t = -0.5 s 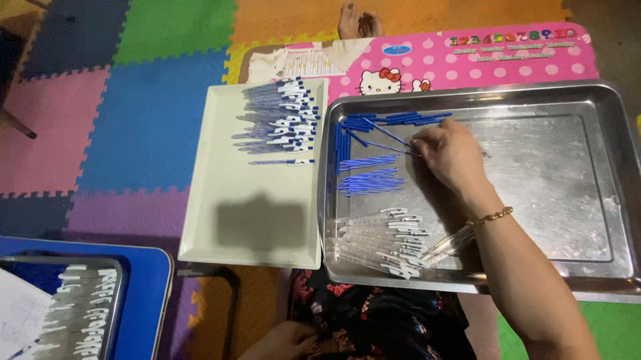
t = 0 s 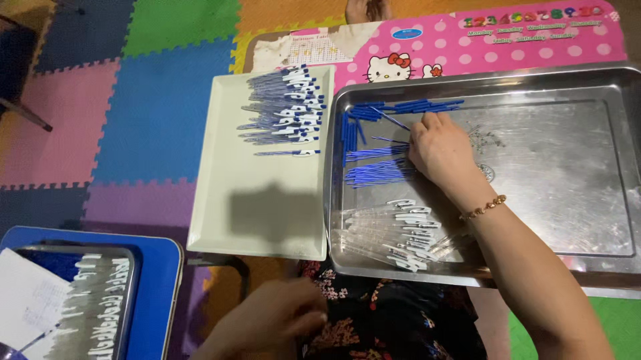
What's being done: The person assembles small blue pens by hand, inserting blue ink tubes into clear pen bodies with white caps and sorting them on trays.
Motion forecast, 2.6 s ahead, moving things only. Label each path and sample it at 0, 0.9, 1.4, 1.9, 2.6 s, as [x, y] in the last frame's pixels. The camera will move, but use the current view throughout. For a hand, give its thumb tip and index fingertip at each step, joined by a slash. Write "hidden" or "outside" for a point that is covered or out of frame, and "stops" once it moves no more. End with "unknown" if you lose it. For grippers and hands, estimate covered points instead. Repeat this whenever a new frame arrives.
blue ink tube: [399, 142] [482, 89] [457, 129] [464, 113] [433, 127]
left hand: [322, 319]/[320, 316] [396, 208]/[386, 210] [385, 155]/[386, 157] [384, 152]/[390, 153] [381, 145]/[390, 151]
right hand: [419, 139]/[422, 138] [484, 122]/[476, 111] [458, 152]/[475, 149] [433, 130]/[444, 115] [407, 133]/[408, 133]

